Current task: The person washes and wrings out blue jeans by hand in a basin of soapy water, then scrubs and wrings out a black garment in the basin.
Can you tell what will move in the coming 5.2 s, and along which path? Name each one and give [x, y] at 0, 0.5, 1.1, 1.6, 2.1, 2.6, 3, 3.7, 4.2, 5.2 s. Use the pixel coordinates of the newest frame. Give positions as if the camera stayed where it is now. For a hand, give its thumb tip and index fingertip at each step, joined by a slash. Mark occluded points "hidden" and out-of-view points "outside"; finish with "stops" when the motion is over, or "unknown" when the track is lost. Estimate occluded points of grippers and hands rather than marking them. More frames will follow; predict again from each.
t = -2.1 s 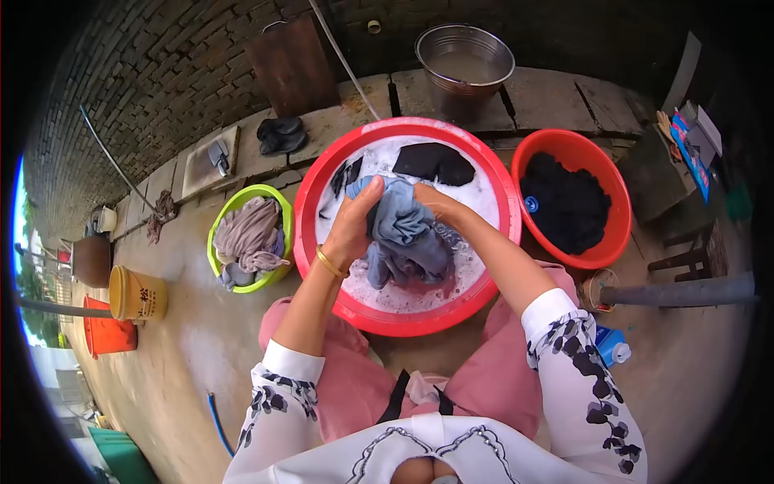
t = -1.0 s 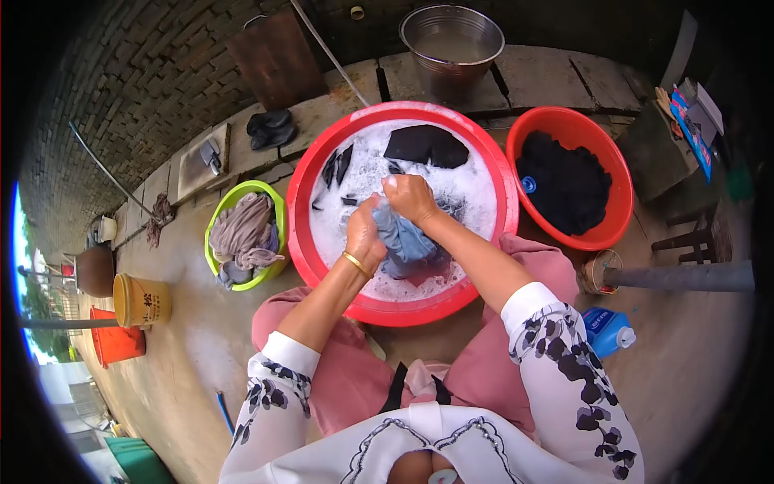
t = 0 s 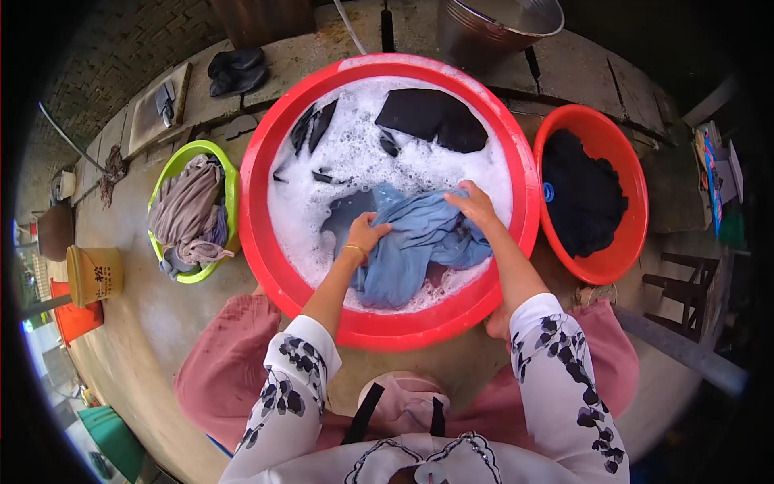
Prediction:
blue jeans: [414, 242] [405, 255] [402, 268] [382, 244] [391, 252] [399, 255] [400, 262] [389, 275] [385, 251] [403, 258]
left hand: [389, 224]/[381, 223] [392, 217]/[400, 223] [397, 246]/[412, 243] [354, 256]/[377, 247] [347, 276]/[368, 266] [374, 285]/[387, 280] [369, 266]/[383, 261] [367, 245]/[359, 238] [311, 227]/[310, 219] [387, 222]/[384, 224]
right hand: [445, 196]/[458, 194] [425, 217]/[432, 200] [415, 230]/[425, 236] [410, 208]/[416, 206] [405, 247]/[394, 246] [377, 280]/[389, 292] [405, 246]/[412, 258] [390, 218]/[399, 215] [515, 169]/[501, 165] [444, 212]/[439, 218]

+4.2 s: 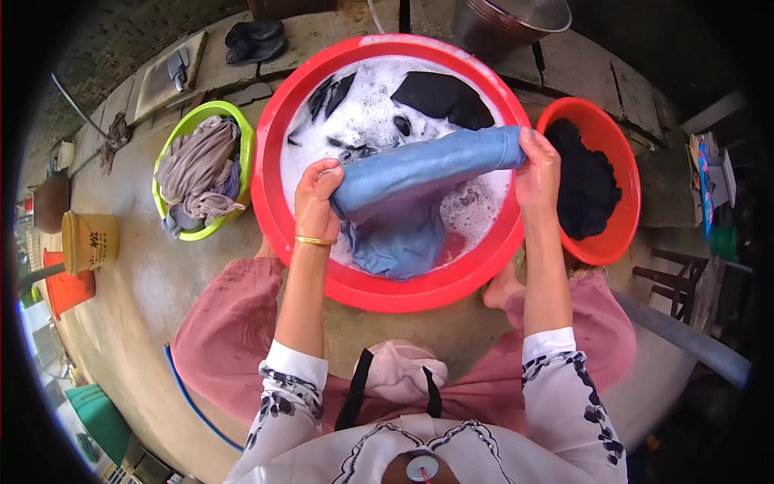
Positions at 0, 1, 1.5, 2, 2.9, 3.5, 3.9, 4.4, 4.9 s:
blue jeans: [409, 194] [410, 223] [407, 216] [409, 215] [403, 227] [360, 177] [357, 178] [349, 192] [334, 201]
left hand: [339, 169]/[337, 163] [397, 188]/[393, 190] [379, 173]/[396, 182] [369, 177]/[365, 185] [374, 209]/[390, 215] [324, 90]/[290, 67] [389, 227]/[384, 208] [328, 265]/[331, 256] [248, 212]/[251, 197]
right hand: [526, 131]/[513, 127] [451, 183]/[445, 190] [373, 221]/[383, 214] [475, 187]/[484, 190] [374, 230]/[386, 234] [439, 133]/[451, 126] [410, 247]/[420, 242] [408, 246]/[409, 235] [402, 216]/[399, 214]

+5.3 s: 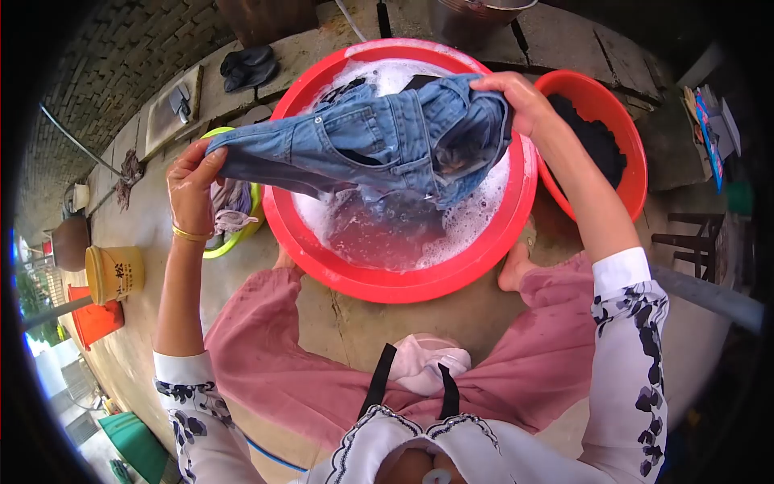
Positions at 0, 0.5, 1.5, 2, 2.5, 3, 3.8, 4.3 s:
blue jeans: [369, 143] [352, 127] [403, 163] [386, 176] [394, 185] [402, 164] [379, 178] [380, 203]
left hand: [223, 150]/[225, 138] [278, 137]/[272, 130] [379, 150]/[385, 144] [330, 174]/[330, 164] [289, 207]/[293, 197] [257, 230]/[270, 223] [321, 262]/[316, 256] [324, 293]/[313, 282]
right hand: [471, 81]/[466, 85] [430, 139]/[429, 141] [498, 184]/[497, 181] [434, 209]/[436, 201] [508, 149]/[505, 150] [475, 60]/[474, 61] [437, 132]/[449, 130] [551, 101]/[551, 105]

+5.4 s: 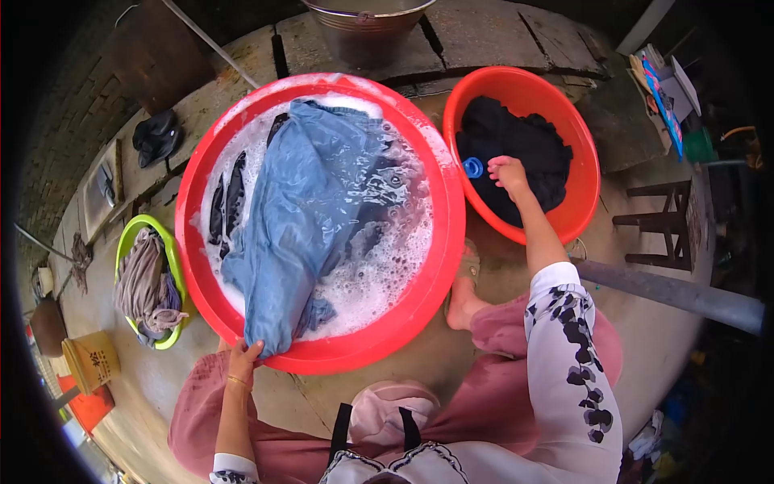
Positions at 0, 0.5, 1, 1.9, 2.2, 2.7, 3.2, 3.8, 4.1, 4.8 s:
blue jeans: [296, 218] [287, 223] [279, 235] [267, 281] [272, 282] [277, 274] [292, 278] [241, 260] [267, 268] [222, 329]
left hand: [261, 343]/[258, 338] [263, 341]/[258, 333] [233, 333]/[240, 318] [222, 378]/[231, 360] [230, 388]/[238, 369] [220, 323]/[214, 316] [273, 261]/[276, 256] [214, 272]/[213, 262] [255, 271]/[251, 258] [222, 308]/[217, 290]
right hand: [493, 166]/[488, 164] [465, 174]/[464, 166] [401, 169]/[407, 173] [260, 287]/[256, 280] [286, 287]/[287, 273] [262, 261]/[258, 236] [322, 240]/[317, 238] [474, 175]/[468, 167] [475, 173]/[470, 164] [200, 374]/[186, 339]

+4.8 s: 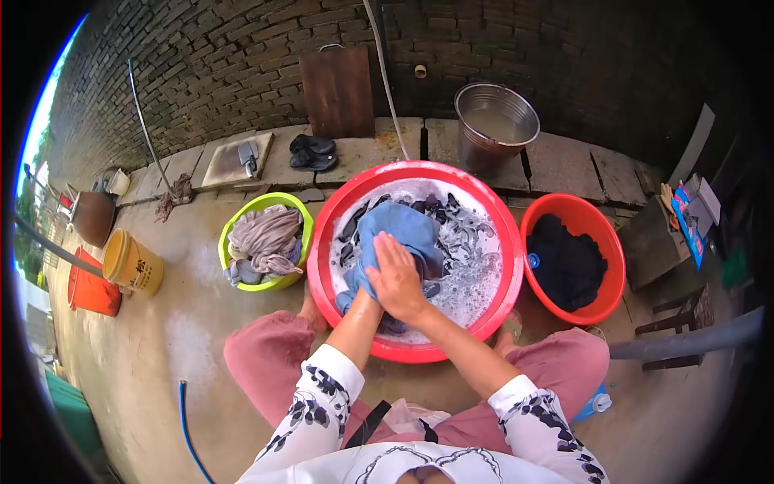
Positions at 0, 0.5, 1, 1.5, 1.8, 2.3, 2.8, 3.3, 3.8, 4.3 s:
blue jeans: [397, 248] [402, 233] [419, 237] [416, 247] [408, 258] [407, 256] [414, 249] [409, 253] [402, 274] [409, 257]
left hand: [392, 245]/[395, 235] [395, 208]/[411, 194] [407, 194]/[427, 195] [391, 186]/[420, 190] [418, 211]/[430, 213] [414, 209]/[425, 212] [403, 182]/[424, 184] [405, 193]/[409, 191] [408, 201]/[414, 202] [403, 177]/[409, 187]
right hand: [378, 256]/[382, 236] [389, 248]/[412, 213] [481, 179]/[461, 180] [439, 197]/[436, 196] [428, 191]/[437, 202] [429, 182]/[435, 196] [436, 176]/[436, 185] [430, 198]/[435, 186] [410, 190]/[414, 203] [414, 212]/[430, 217]

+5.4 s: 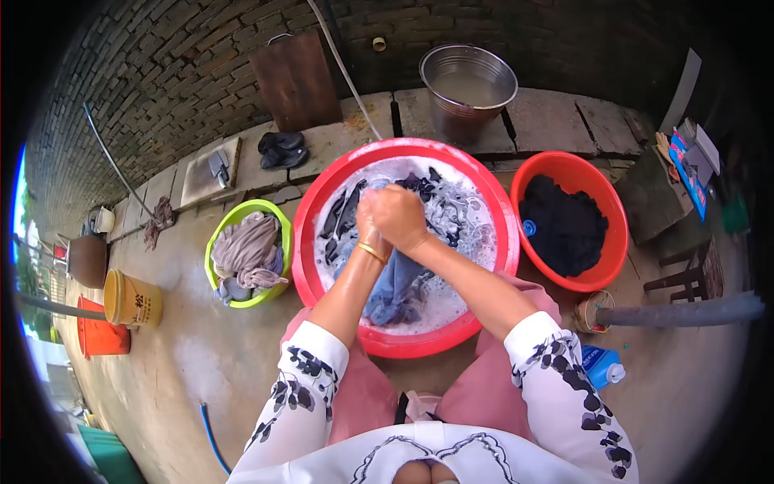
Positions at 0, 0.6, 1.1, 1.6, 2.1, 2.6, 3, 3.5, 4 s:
blue jeans: [391, 272] [393, 255] [316, 225] [323, 236] [380, 261] [394, 247] [386, 242] [396, 260] [404, 272]
left hand: [372, 193]/[385, 195] [419, 237]/[408, 209] [290, 178]/[301, 171] [267, 190]/[270, 181] [356, 195]/[379, 206] [361, 207]/[375, 207] [341, 171]/[362, 172] [362, 197]/[379, 192] [358, 199]/[370, 209]
right hand: [381, 185]/[389, 196] [397, 149]/[391, 159] [370, 258]/[376, 246] [402, 233]/[382, 218] [339, 235]/[356, 237] [348, 230]/[364, 237] [395, 199]/[392, 218] [341, 239]/[358, 236] [362, 210]/[367, 213]

